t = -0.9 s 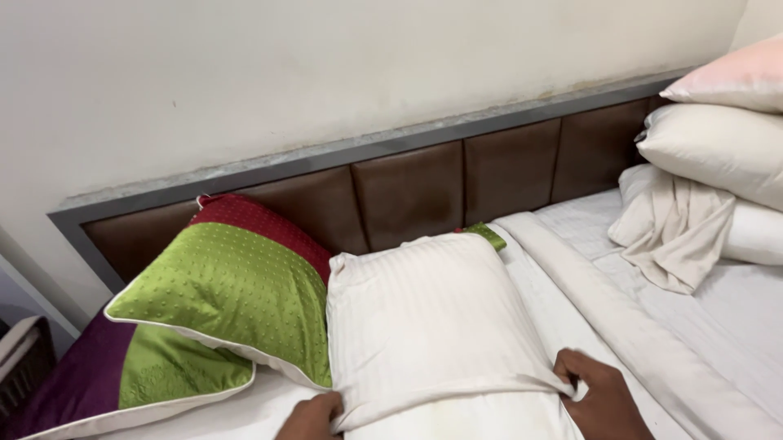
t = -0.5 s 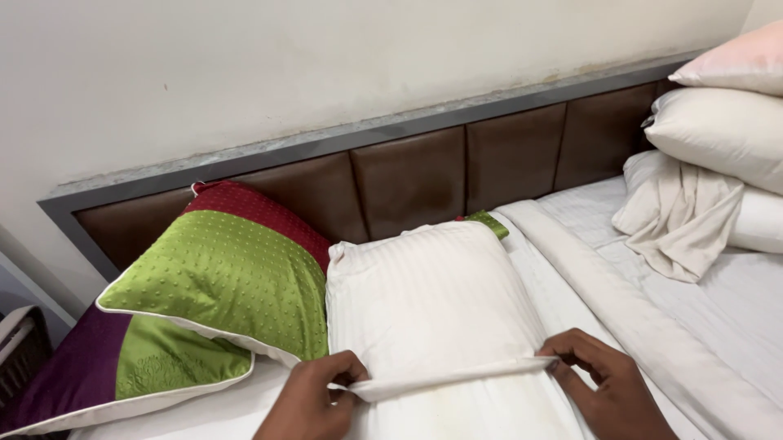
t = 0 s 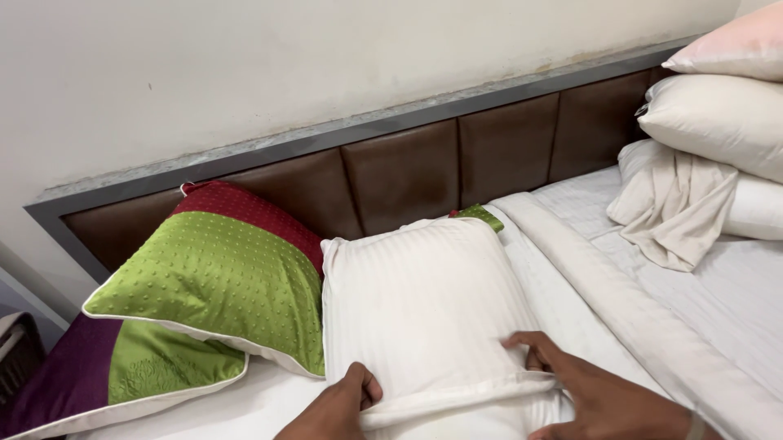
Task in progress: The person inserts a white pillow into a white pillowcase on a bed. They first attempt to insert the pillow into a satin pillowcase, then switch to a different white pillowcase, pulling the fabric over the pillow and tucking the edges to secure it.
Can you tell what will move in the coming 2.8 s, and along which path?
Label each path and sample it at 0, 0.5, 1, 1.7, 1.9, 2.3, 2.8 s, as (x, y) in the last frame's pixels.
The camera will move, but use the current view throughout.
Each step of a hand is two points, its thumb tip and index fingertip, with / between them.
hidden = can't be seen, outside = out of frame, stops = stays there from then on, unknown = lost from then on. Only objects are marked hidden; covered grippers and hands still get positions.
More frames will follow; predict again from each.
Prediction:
white striped pillowcase: (425, 318) (424, 298) (427, 285) (423, 287) (425, 284) (431, 287) (424, 287)
white pillow: (450, 420) (464, 393) (448, 392) (443, 384) (445, 382) (451, 383) (454, 396)
left hand: (382, 436)/(373, 397) (390, 387)/(387, 373) (377, 379)/(361, 381) (341, 404)/(334, 367) (342, 395)/(340, 369) (346, 390)/(346, 375) (401, 388)/(388, 368)
right hand: (523, 433)/(506, 353) (517, 365)/(509, 331) (510, 360)/(524, 351) (544, 379)/(521, 345) (537, 368)/(522, 345) (551, 358)/(559, 354) (510, 371)/(510, 352)

